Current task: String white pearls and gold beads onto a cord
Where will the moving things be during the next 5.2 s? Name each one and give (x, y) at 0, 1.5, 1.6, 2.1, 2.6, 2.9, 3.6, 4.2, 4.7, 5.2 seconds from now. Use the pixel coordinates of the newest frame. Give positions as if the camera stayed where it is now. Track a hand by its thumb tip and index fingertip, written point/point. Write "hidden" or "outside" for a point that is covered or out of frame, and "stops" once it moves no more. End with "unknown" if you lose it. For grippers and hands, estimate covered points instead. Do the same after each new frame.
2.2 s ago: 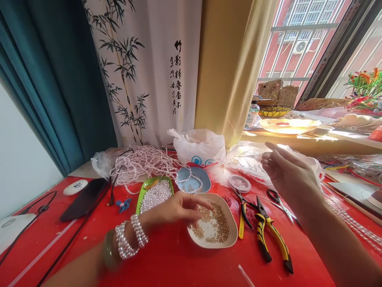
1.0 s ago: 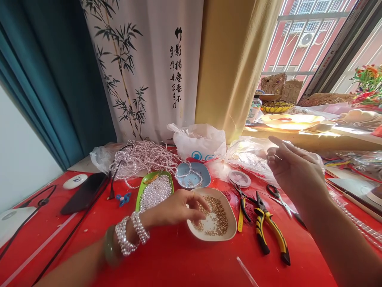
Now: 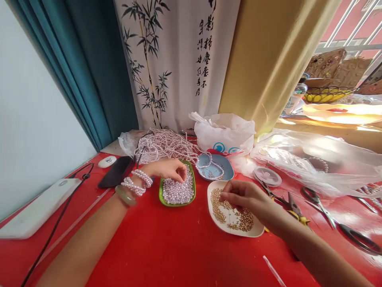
thin clear cord with beads: (220, 199) (223, 188) (221, 186) (222, 186) (223, 186) (221, 187) (223, 184) (225, 187) (246, 212) (221, 187)
left hand: (182, 183)/(185, 182) (220, 181)/(216, 176) (221, 181)/(217, 177) (224, 183)/(218, 179) (224, 184)/(220, 179) (223, 183)/(220, 178) (222, 179)/(221, 170) (234, 195)/(231, 192) (237, 222)/(237, 221) (221, 177)/(219, 178)
right hand: (222, 194)/(227, 200) (235, 196)/(240, 203) (235, 197)/(240, 204) (236, 199)/(243, 206) (236, 200)/(244, 207) (232, 198)/(236, 204) (226, 184)/(226, 192) (228, 189)/(225, 191) (320, 145)/(314, 145) (230, 194)/(223, 201)

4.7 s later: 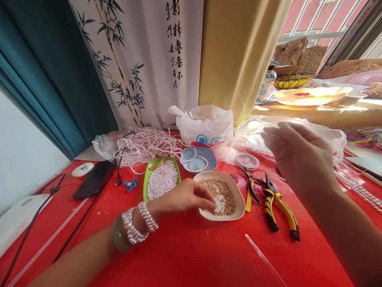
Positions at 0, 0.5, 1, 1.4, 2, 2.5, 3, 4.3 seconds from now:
thin clear cord with beads: (224, 198) (200, 177) (199, 175) (201, 175) (203, 175) (206, 174) (216, 188) (246, 224)
left hand: (217, 208)/(218, 208) (199, 167)/(199, 169) (196, 165)/(196, 164) (200, 169)/(199, 167) (202, 170)/(199, 168) (204, 173)/(202, 169) (218, 192)/(214, 185) (205, 203)/(207, 200)
right hand: (283, 125)/(278, 126) (208, 183)/(203, 191) (203, 179)/(202, 186) (204, 180)/(203, 188) (206, 179)/(208, 189) (209, 168)/(208, 183) (217, 169)/(219, 175) (246, 145)/(244, 144)

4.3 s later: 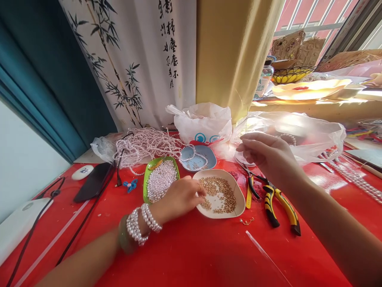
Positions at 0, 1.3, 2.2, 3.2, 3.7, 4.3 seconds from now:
thin clear cord with beads: (245, 221) (246, 227) (251, 230) stops
left hand: (205, 201)/(207, 198) (209, 187)/(207, 184) (196, 167)/(196, 163) (193, 165)/(189, 161) (194, 166)/(190, 162) (195, 167)/(191, 163)
right hand: (243, 141)/(241, 141) (223, 154)/(223, 160) (217, 177)/(216, 184) (218, 180)/(219, 187) stops

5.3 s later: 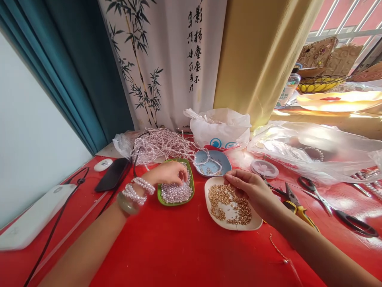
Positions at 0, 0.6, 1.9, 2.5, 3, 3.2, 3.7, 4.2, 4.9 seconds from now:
thin clear cord with beads: (276, 248) (282, 252) (286, 254) (285, 255) (284, 254) (284, 254) (284, 253) (284, 255) (276, 252)
white pearl: hidden (205, 170) (207, 170) (207, 171) (209, 174) (213, 181) (217, 179) (270, 274) hidden
left hand: (182, 185)/(186, 182) (204, 172)/(203, 168) (206, 174)/(203, 168) (207, 174)/(204, 169) (209, 178)/(206, 173) (213, 185)/(212, 179) (215, 179)/(215, 181) (219, 181)/(220, 177) (219, 215)/(221, 216)
right hand: (225, 175)/(225, 182) (220, 187)/(224, 196) (226, 186)/(231, 195) (225, 187)/(229, 195) (219, 188)/(221, 196) (218, 187)/(219, 195) (219, 184)/(215, 187) (221, 184)/(220, 190) (248, 166)/(244, 170)

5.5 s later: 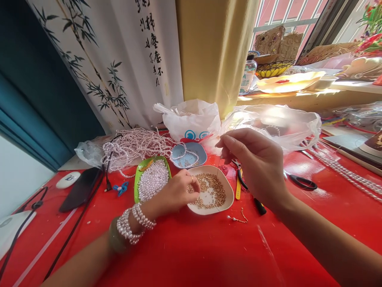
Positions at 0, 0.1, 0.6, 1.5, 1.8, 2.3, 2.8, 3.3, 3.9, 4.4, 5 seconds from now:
thin clear cord with beads: (240, 219) (241, 219) (240, 217) (217, 199) (204, 185) (201, 183) (201, 183) (199, 178) stops
left hand: (197, 194)/(199, 194) (196, 192)/(199, 191) (201, 197)/(213, 195) (208, 187)/(209, 184) (196, 171)/(197, 168) (193, 171)/(195, 167) (194, 175)/(195, 172) (195, 173)/(194, 172) (196, 176)/(194, 173) stops
right hand: (225, 137)/(221, 143) (225, 138)/(221, 144) (224, 137)/(219, 144) (211, 157)/(213, 170) (196, 173)/(196, 177) (197, 173)/(197, 177) (198, 175)/(195, 177) (199, 177)/(195, 178) (199, 177)/(194, 179) (198, 177)/(194, 178) (198, 177)/(196, 181)

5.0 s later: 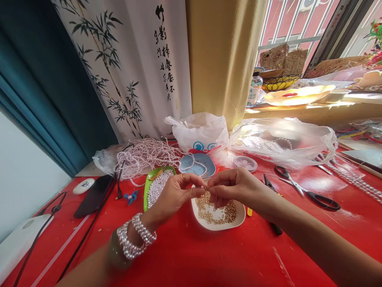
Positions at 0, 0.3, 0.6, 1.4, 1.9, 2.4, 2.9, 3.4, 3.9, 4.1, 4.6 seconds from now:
thin clear cord with beads: (208, 192) (207, 192) (207, 192) (207, 192) (207, 192) (205, 190) (203, 187) (204, 191) (205, 199) (207, 201) (216, 196)
left hand: (206, 190)/(203, 187) (206, 190)/(203, 187) (205, 189)/(204, 187) (205, 189)/(204, 188) (205, 189)/(204, 188) (205, 188)/(205, 186) (200, 179)/(198, 182) (204, 185)/(200, 189) (215, 210)/(215, 210) (216, 210)/(217, 208) (213, 206)/(211, 206)
right hand: (208, 190)/(206, 194) (207, 190)/(206, 193) (206, 190)/(206, 194) (206, 190)/(207, 196) (205, 189)/(206, 194) (205, 187)/(203, 190) (206, 186)/(202, 191) (203, 192)/(205, 196) (201, 189)/(201, 190) (200, 194)/(200, 194) (227, 154)/(225, 159)

